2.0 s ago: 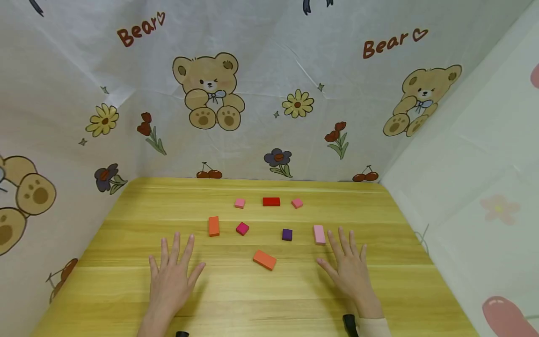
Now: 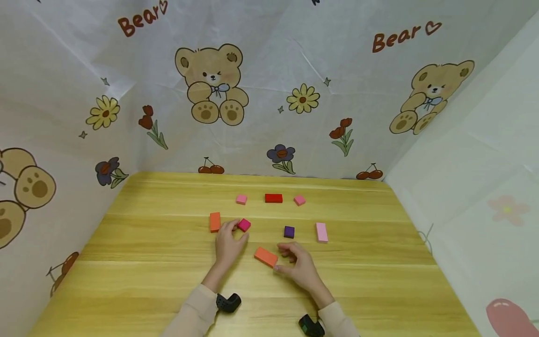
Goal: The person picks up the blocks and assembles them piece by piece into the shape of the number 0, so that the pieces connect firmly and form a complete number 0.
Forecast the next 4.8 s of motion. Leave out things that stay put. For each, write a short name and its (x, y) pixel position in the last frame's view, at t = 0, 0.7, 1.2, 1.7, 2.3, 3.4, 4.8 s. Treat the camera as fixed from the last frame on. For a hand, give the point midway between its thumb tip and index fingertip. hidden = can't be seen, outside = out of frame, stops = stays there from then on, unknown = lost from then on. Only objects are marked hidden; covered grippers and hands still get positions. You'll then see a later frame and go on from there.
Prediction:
orange rectangular block: (266, 256) (266, 257) (267, 257) (267, 258) (268, 274) (267, 286) (267, 285)
magenta square block: (244, 225) (244, 225) (245, 225) (249, 229) (244, 254) (243, 271) (246, 279)
left hand: (247, 228) (247, 228) (248, 228) (251, 232) (246, 258) (245, 275) (250, 286)
right hand: (278, 258) (275, 263) (276, 262) (276, 263) (278, 278) (277, 289) (276, 289)

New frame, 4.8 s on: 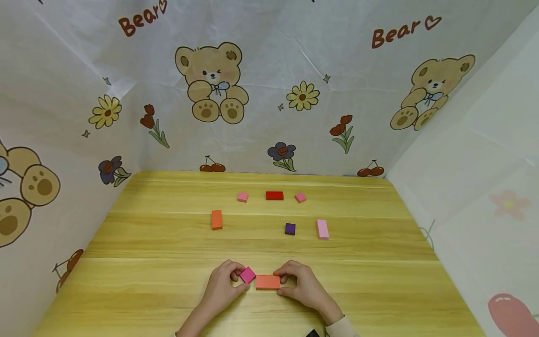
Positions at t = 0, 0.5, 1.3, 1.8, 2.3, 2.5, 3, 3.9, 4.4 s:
purple square block: (291, 228) (291, 228) (291, 228) (290, 229) (290, 229) (290, 230) (294, 245) (291, 273) (288, 276)
right hand: (277, 286) (279, 283) (298, 225) (297, 230) (296, 231) (296, 232) (299, 249) (296, 280) (293, 284)

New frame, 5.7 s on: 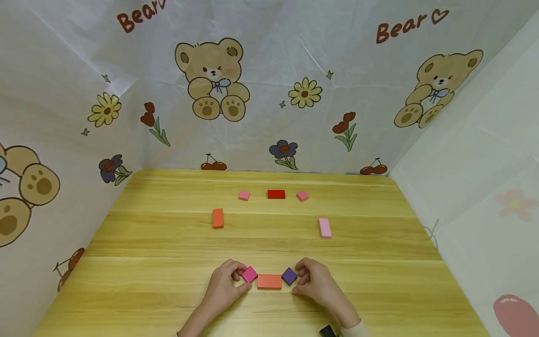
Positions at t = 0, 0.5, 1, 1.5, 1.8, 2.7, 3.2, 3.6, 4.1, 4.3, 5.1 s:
light pink rectangular block: (324, 227) (324, 227) (324, 227) (324, 228) (324, 227) (327, 227) (321, 232) (304, 243) (295, 249) (292, 252) (292, 255)
right hand: (297, 282) (328, 226) (332, 226) (331, 229) (330, 228) (334, 228) (326, 234) (310, 245) (300, 252) (298, 254) (297, 258)

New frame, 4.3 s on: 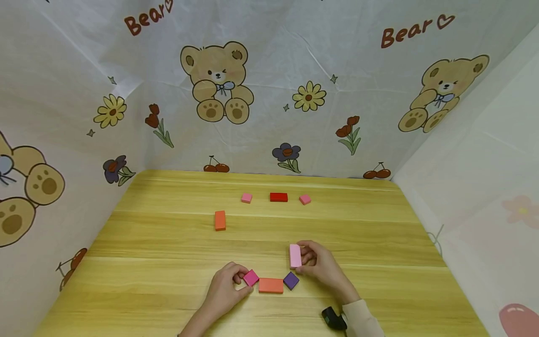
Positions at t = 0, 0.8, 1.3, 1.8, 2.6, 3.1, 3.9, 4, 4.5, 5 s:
left hand: (254, 284) (254, 284) (254, 284) (254, 284) (254, 284) (254, 284) (254, 284) (253, 284) (253, 283) (229, 241)
right hand: (300, 258) (300, 262) (299, 262) (300, 261) (304, 257) (298, 268) stops

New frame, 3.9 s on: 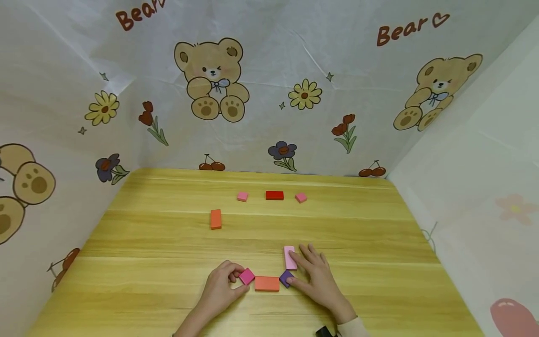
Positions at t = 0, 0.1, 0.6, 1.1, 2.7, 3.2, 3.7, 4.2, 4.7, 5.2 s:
orange rectangular block: (216, 219) (216, 219) (216, 219) (216, 219) (217, 221) (232, 233) (240, 247) (243, 253) stops
left hand: (250, 283) (249, 283) (248, 281) (225, 239) (217, 222) (232, 234) (241, 249) (244, 255) stops

